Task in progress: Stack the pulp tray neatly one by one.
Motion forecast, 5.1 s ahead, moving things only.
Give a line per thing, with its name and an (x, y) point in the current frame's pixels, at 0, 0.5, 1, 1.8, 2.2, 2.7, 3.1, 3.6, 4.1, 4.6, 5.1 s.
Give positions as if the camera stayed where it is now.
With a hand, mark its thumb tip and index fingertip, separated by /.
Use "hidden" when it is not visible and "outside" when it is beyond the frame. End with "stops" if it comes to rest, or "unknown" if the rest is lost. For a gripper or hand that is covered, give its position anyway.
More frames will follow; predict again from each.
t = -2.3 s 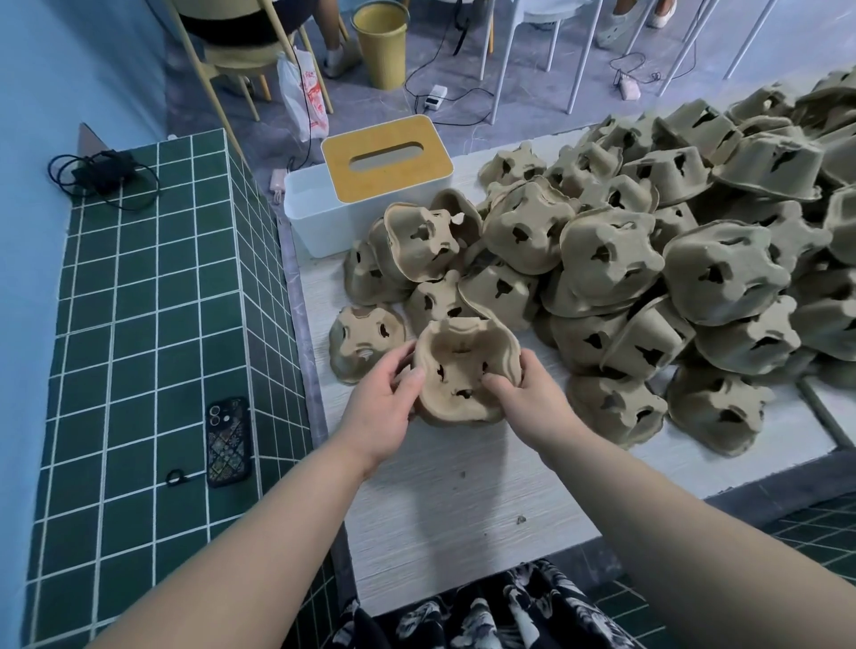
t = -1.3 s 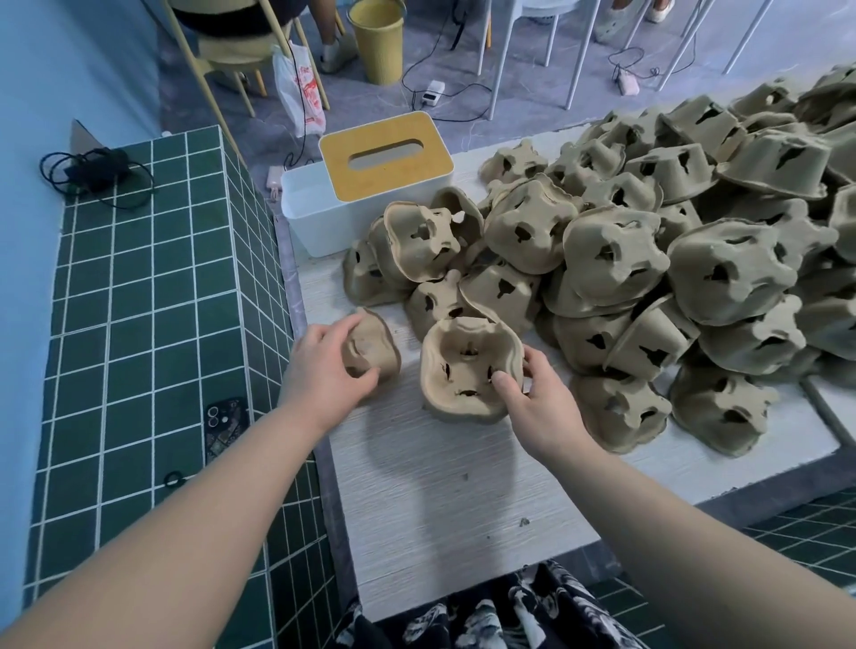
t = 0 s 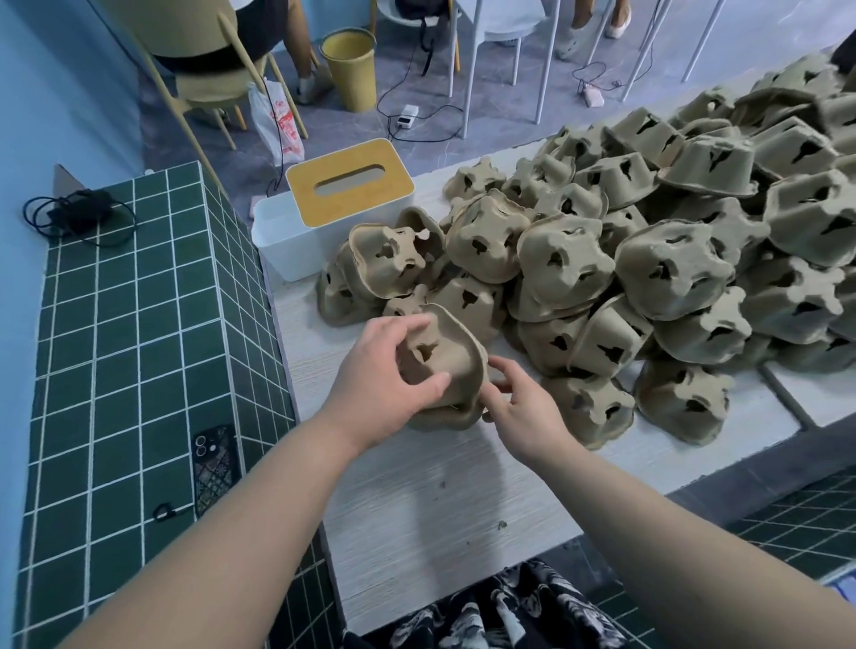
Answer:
brown pulp cup tray: (443, 359) (435, 357) (435, 365) (430, 363) (445, 373) (464, 372) (464, 372) (464, 372) hidden hidden hidden
brown pulp cup tray: (388, 260) (388, 260) (388, 260) (388, 260) (388, 260) (387, 257) (389, 260) (386, 287) (456, 366) (455, 345) (461, 370)
left hand: (445, 376)/(433, 316) (432, 355)/(407, 354) (418, 357)/(402, 317) (387, 344)/(407, 363) (409, 371)/(414, 365) (380, 266)/(352, 248) (367, 267)/(360, 266) (354, 302)/(351, 295) (401, 376)/(421, 365) (407, 340)/(408, 335) (427, 378)/(432, 367)
right hand: (473, 379)/(479, 357) (467, 373)/(488, 342) (451, 402)/(481, 343) (460, 373)/(478, 334) (463, 370)/(477, 336) (488, 364)/(499, 325) (489, 366)/(494, 329) (488, 377)/(492, 340) (491, 369)/(500, 342) (509, 366)/(505, 347) (466, 382)/(490, 317)

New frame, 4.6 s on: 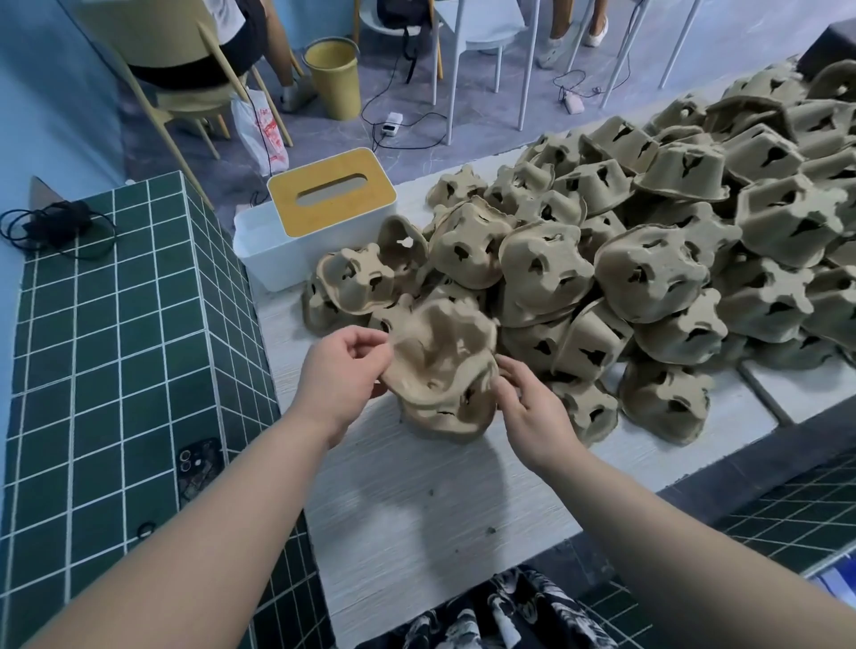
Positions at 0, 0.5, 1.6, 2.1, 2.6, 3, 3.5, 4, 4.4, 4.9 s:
brown pulp cup tray: (440, 352) (446, 377) (452, 394) (452, 394) (452, 394) (452, 394) hidden hidden hidden hidden
brown pulp cup tray: (356, 278) (356, 278) (356, 276) (357, 269) (373, 267) (415, 319) (452, 387) stops
brown pulp cup tray: (391, 320) (391, 320) (391, 320) (391, 320) (391, 320) (391, 320) (391, 320) (391, 320) (405, 327) (374, 370)
left hand: (391, 348)/(392, 343) (412, 386)/(416, 374) (356, 297)/(330, 293) (356, 292)/(352, 292) (353, 304)/(345, 295) (399, 383)/(404, 363) (429, 447)/(432, 436) (419, 402)/(412, 356) (411, 340)/(392, 297) (378, 370)/(351, 341)
right hand: (493, 372)/(489, 353) (449, 390)/(473, 324) (440, 395)/(462, 332) (442, 392)/(463, 332) (449, 388)/(477, 328) (470, 391)/(500, 328) (509, 372)/(504, 339) (481, 390)/(483, 338) stops

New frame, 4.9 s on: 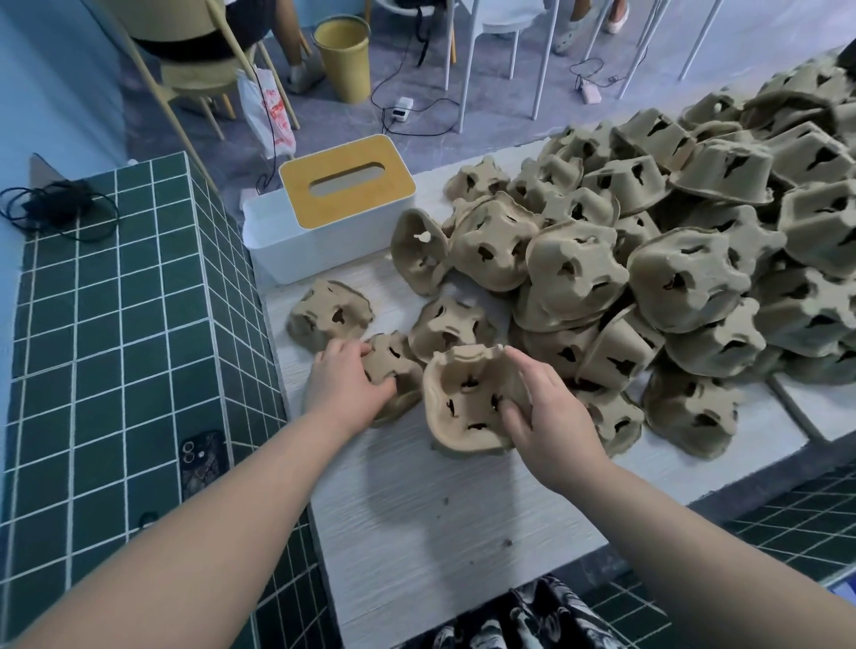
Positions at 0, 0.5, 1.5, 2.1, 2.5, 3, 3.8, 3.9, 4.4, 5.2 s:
brown pulp cup tray: (391, 373) (390, 386) (383, 463) (424, 376) (470, 389) (481, 374) (456, 395) (456, 395) (456, 395) hidden
brown pulp cup tray: (330, 314) (330, 314) (330, 314) (330, 314) (330, 314) (330, 314) (325, 310) (326, 309) (327, 329) (456, 395)
left hand: (393, 371)/(365, 340) (355, 376)/(365, 392) (361, 432)/(365, 436) (409, 321)/(414, 314) (447, 351)/(414, 316) (434, 358)/(415, 385) (360, 327)/(319, 284) (357, 321)/(318, 283) (329, 315)/(310, 297) (436, 344)/(453, 373)
right hand: (504, 401)/(503, 345) (504, 400)/(503, 345) (499, 399)/(500, 343) (508, 387)/(511, 344) (532, 375)/(520, 350) (517, 390)/(522, 347) (493, 383)/(497, 335) (492, 384)/(495, 338) (488, 383)/(493, 339) (491, 376)/(486, 355)

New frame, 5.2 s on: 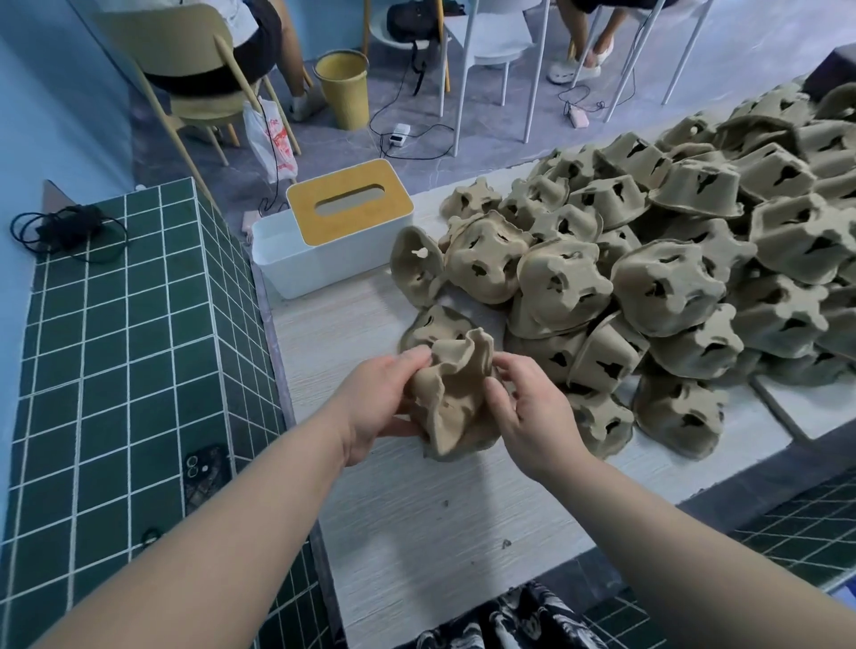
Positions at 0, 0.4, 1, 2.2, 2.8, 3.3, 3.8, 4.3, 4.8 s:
brown pulp cup tray: (452, 388) (441, 385) (450, 390) (464, 407) (464, 407) (464, 407) (464, 407) (464, 407) hidden
brown pulp cup tray: (439, 331) (439, 331) (439, 331) (442, 340) (424, 356) (363, 358) (353, 373) (413, 362) (459, 403)
left hand: (434, 348)/(450, 375) (433, 375)/(419, 334) (411, 354)/(419, 359) (413, 356)/(424, 326) (415, 361)/(420, 324) (346, 342)/(353, 358) (325, 364)/(325, 364) (379, 366)/(380, 360) (417, 396)/(405, 376)
right hand: (486, 379)/(481, 359) (485, 379)/(479, 371) (484, 377)/(486, 349) (507, 408)/(506, 356) (508, 409)/(505, 357) (494, 403)/(492, 354) (491, 403)/(492, 354) (495, 396)/(490, 354) (497, 389)/(503, 358)

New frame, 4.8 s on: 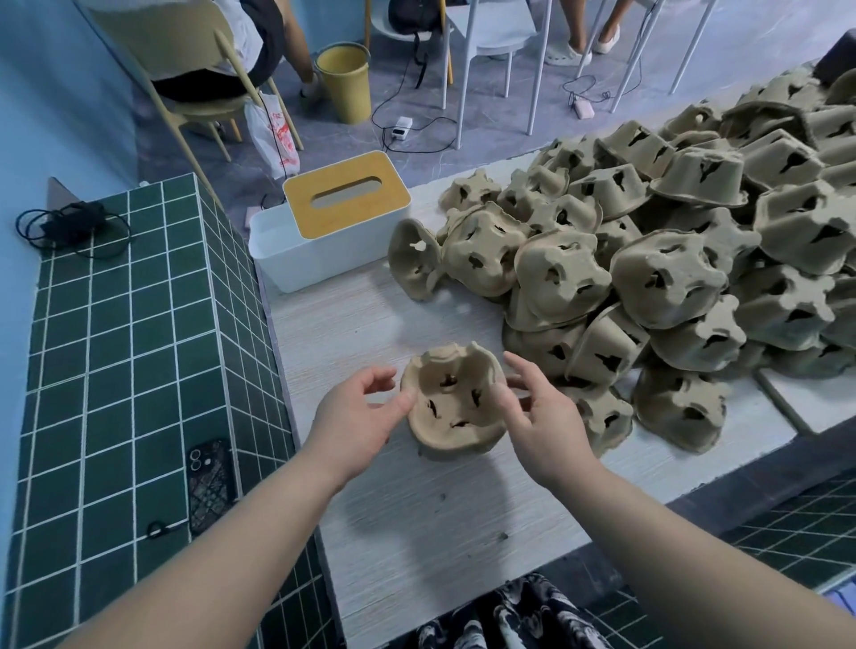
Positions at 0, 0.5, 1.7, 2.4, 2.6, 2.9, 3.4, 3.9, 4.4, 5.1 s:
brown pulp cup tray: (455, 396) (461, 366) (461, 366) hidden hidden hidden hidden hidden hidden hidden
brown pulp cup tray: (483, 250) (483, 250) (438, 227) (454, 349) (450, 358) (449, 361) (455, 369) (461, 381) stops
brown pulp cup tray: (416, 258) (416, 258) (416, 258) (416, 258) (416, 258) (416, 258) (416, 258) (423, 261) (397, 296) (439, 311)
left hand: (412, 389)/(400, 369) (424, 312)/(406, 283) (437, 221)/(415, 233) (419, 329)/(427, 352) (430, 297)/(418, 306) (425, 332)/(430, 320) (420, 350)/(421, 336) (416, 251)/(426, 212) (388, 269)/(390, 268) (396, 302)/(396, 318)
right hand: (493, 382)/(500, 351) (492, 363)/(500, 324) (494, 367)/(498, 329) (493, 364)/(501, 332) (493, 366)/(499, 334) (497, 363)/(502, 334) (491, 358)/(502, 321) (490, 361)/(502, 319) (489, 362)/(499, 322) (503, 362)/(504, 330)

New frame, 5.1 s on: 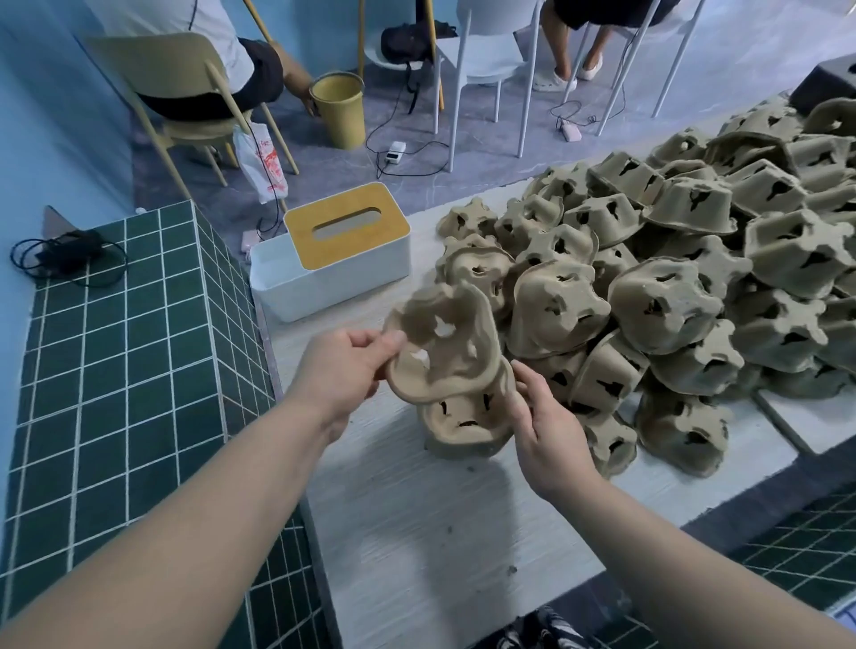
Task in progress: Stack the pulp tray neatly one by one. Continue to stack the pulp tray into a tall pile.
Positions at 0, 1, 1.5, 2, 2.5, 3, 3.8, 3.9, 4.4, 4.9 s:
stack of nested pulp trays: (467, 420) (452, 401) (343, 362) (318, 332) (306, 331) stops
brown pulp cup tray: (443, 343) (452, 389) (332, 346) (306, 316) stops
brown pulp cup tray: (559, 305) (559, 305) (559, 305) (559, 305) (559, 305) (559, 305) (567, 301) (564, 297) (542, 343) (518, 381)
brown pulp cup tray: (665, 304) (665, 304) (665, 304) (665, 304) (665, 304) (665, 304) (663, 305) (665, 298) (634, 289) (593, 354)
left hand: (400, 335)/(401, 351) (440, 445)/(410, 371) (328, 398)/(296, 339) (299, 364)/(269, 312) (399, 359)/(376, 301) (580, 340)/(563, 263) (575, 306)/(548, 266) (570, 302)/(539, 264) (533, 343)/(546, 346) (512, 379)/(494, 357)
right hand: (507, 392)/(507, 359) (478, 422)/(491, 359) (365, 389)/(361, 319) (338, 353)/(327, 289) (444, 361)/(442, 293) (636, 342)/(653, 278) (663, 294)/(664, 272) (672, 289)/(674, 269) (650, 309)/(663, 296) (624, 312)/(612, 373)

